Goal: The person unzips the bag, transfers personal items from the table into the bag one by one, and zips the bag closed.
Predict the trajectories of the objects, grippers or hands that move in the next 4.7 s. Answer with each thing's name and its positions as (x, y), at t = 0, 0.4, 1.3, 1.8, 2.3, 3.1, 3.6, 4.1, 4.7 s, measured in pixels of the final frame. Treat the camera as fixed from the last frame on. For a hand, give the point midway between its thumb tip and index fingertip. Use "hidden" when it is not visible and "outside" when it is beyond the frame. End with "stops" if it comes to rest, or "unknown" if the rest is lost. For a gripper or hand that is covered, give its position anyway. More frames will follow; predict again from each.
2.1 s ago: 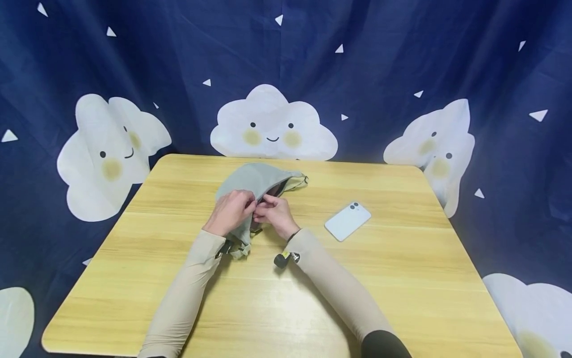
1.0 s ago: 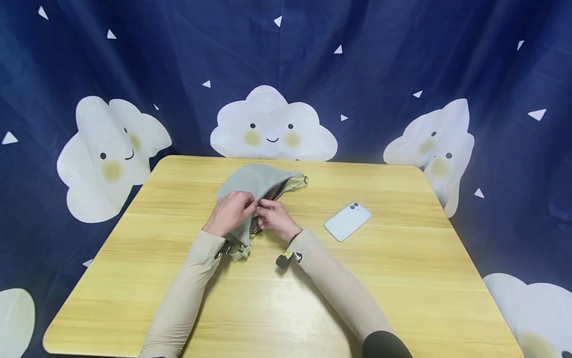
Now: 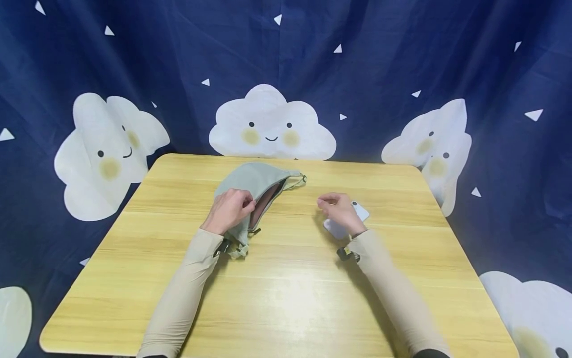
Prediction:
white smartphone: (347, 220) (347, 220) (345, 221) (344, 221) (349, 217) (348, 211) (344, 212) (332, 208) (307, 203)
right hand: (317, 201) (346, 201) (353, 222) (354, 222) (356, 216) (362, 209) (362, 206) (349, 208) (324, 206)

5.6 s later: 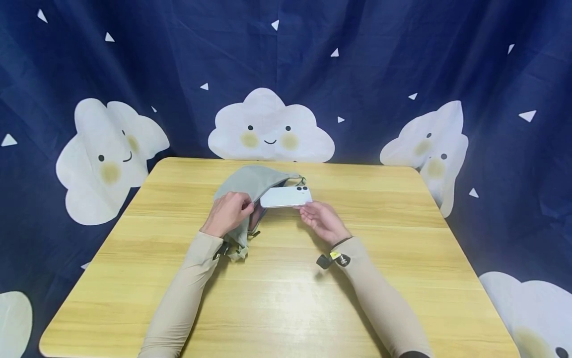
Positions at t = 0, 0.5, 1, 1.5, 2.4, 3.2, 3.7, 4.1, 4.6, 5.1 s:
white smartphone: (285, 197) (274, 198) (271, 197) (270, 195) (268, 191) hidden hidden hidden hidden hidden
left hand: (249, 208) (249, 207) (249, 207) (249, 207) (249, 207) (249, 207) (250, 208) (249, 210) (221, 214) (212, 231)
right hand: (302, 204) (285, 205) (282, 202) (287, 200) (284, 189) (276, 186) (287, 189) (303, 190) (311, 182) (304, 175)

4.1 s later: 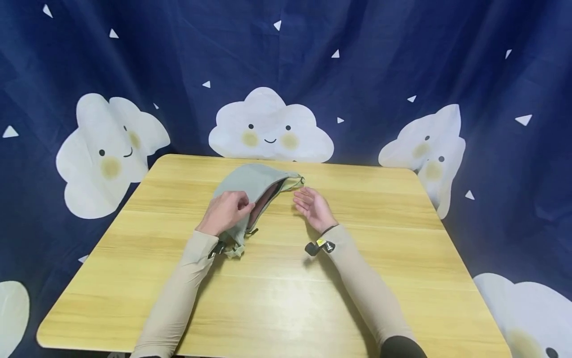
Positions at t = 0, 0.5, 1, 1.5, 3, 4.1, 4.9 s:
gray-green zippered waist bag: (250, 192) (249, 195) (248, 195) (248, 195) (264, 196) (284, 195) (283, 196)
left hand: (248, 208) (220, 211) (210, 227) (214, 219) (219, 199) (245, 187) (236, 206)
right hand: (302, 189) (310, 182) (303, 174) (295, 172) (315, 206) (332, 222) (320, 190)

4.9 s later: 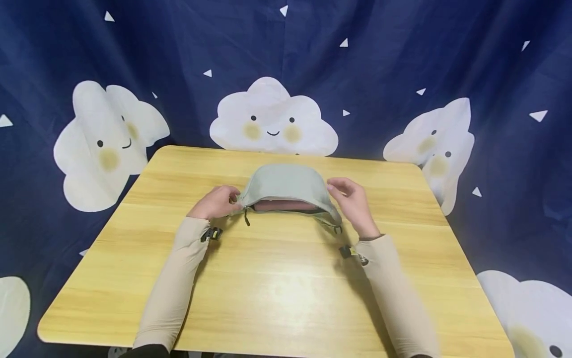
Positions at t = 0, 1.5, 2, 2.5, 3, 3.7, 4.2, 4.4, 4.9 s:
left hand: (239, 201) (237, 209) stops
right hand: (326, 185) (249, 216) (247, 217) (250, 218) (252, 217) (257, 216) (262, 215) (263, 215) (269, 214)

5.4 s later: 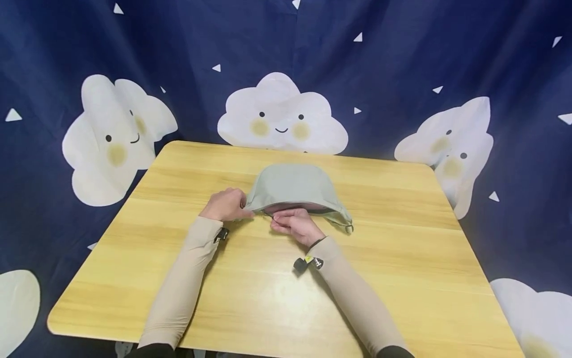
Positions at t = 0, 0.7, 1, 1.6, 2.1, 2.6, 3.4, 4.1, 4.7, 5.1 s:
left hand: (244, 215) (248, 214) (246, 212) (245, 208) (245, 207) (243, 206) (237, 210) stops
right hand: (270, 220) (270, 218) (270, 218) (265, 215) (269, 216) (274, 214) (282, 215) (283, 215) stops

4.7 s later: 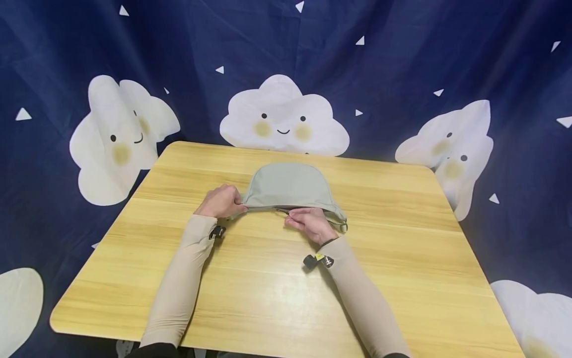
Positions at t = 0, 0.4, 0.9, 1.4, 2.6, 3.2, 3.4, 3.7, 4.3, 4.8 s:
right hand: (288, 216) (290, 216) (292, 217) (294, 217) (300, 217) (302, 217) (303, 217) stops

